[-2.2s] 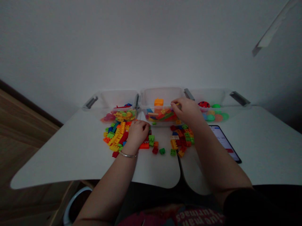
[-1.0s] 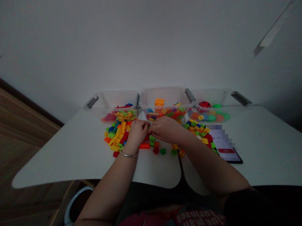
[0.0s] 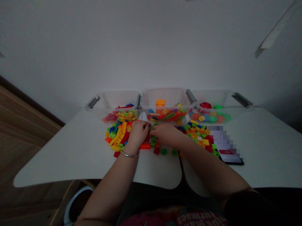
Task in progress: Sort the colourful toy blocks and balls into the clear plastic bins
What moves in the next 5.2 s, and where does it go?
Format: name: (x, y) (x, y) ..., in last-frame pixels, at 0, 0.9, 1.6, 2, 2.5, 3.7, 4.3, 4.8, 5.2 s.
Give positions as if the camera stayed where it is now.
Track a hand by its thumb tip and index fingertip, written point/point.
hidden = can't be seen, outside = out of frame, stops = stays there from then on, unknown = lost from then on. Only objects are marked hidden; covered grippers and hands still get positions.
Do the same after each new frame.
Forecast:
lime green toy block: (153, 139) (156, 131) (164, 115) (175, 104) (178, 102) hidden (178, 106) stops
small blue toy block: hidden (157, 139) (157, 139) (157, 139) (157, 139) (157, 139) (157, 139) (158, 139) (168, 129)
right hand: (156, 137)/(152, 137) (157, 133)/(156, 132) (166, 116)/(157, 115) (176, 104)/(169, 103) (181, 101)/(173, 100) (176, 103)/(173, 104) (159, 135)/(153, 138) (159, 137)/(156, 140) (159, 135)/(157, 137)

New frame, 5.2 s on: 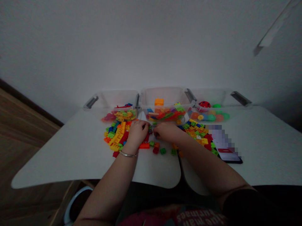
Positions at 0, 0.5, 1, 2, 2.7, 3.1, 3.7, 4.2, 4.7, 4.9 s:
small blue toy block: (167, 129) (181, 114) (199, 97) (195, 101) hidden hidden hidden hidden hidden hidden
right hand: (158, 135)/(157, 136) (157, 134)/(154, 136) (197, 98)/(195, 97) (197, 103)/(198, 105) (172, 115)/(171, 115) (176, 125)/(177, 124) (174, 126)/(175, 123) (173, 126)/(174, 122) (172, 126)/(172, 124) (173, 122)/(171, 124)

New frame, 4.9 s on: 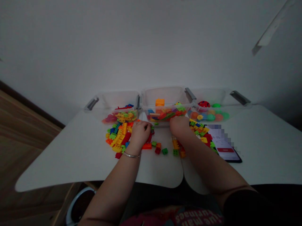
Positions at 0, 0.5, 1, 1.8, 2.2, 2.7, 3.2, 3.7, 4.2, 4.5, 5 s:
small red toy block: (169, 130) (161, 133) (168, 121) (183, 95) (182, 100) hidden hidden hidden hidden hidden hidden
left hand: (149, 125)/(152, 127) (149, 125)/(152, 127) (149, 125)/(152, 126) (149, 125)/(152, 126) (149, 125)/(152, 126) (149, 125)/(152, 126) (149, 125)/(152, 127) (147, 125)/(151, 125) (145, 123)/(149, 120) (149, 125)/(154, 124) (150, 123)/(153, 122)
right hand: (174, 122)/(172, 124) (165, 127)/(163, 130) (158, 133)/(155, 130) (185, 96)/(182, 94) (182, 99)/(180, 100) (182, 100)/(183, 106) (179, 103)/(180, 104) (161, 132)/(157, 131) (160, 131)/(158, 131) (159, 130)/(157, 130) (160, 127)/(159, 123)

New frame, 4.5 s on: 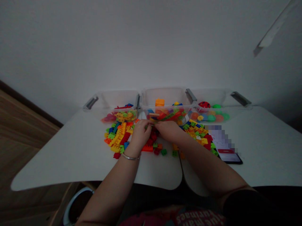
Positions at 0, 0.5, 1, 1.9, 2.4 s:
left hand: (149, 125)/(153, 124) (150, 123)/(153, 122) (153, 124)/(154, 119) (150, 121)/(152, 117) (148, 119)/(149, 117)
right hand: (158, 130)/(157, 130) (159, 127)/(158, 123) (155, 124)/(154, 121) (153, 123)/(149, 118) (151, 123)/(147, 119)

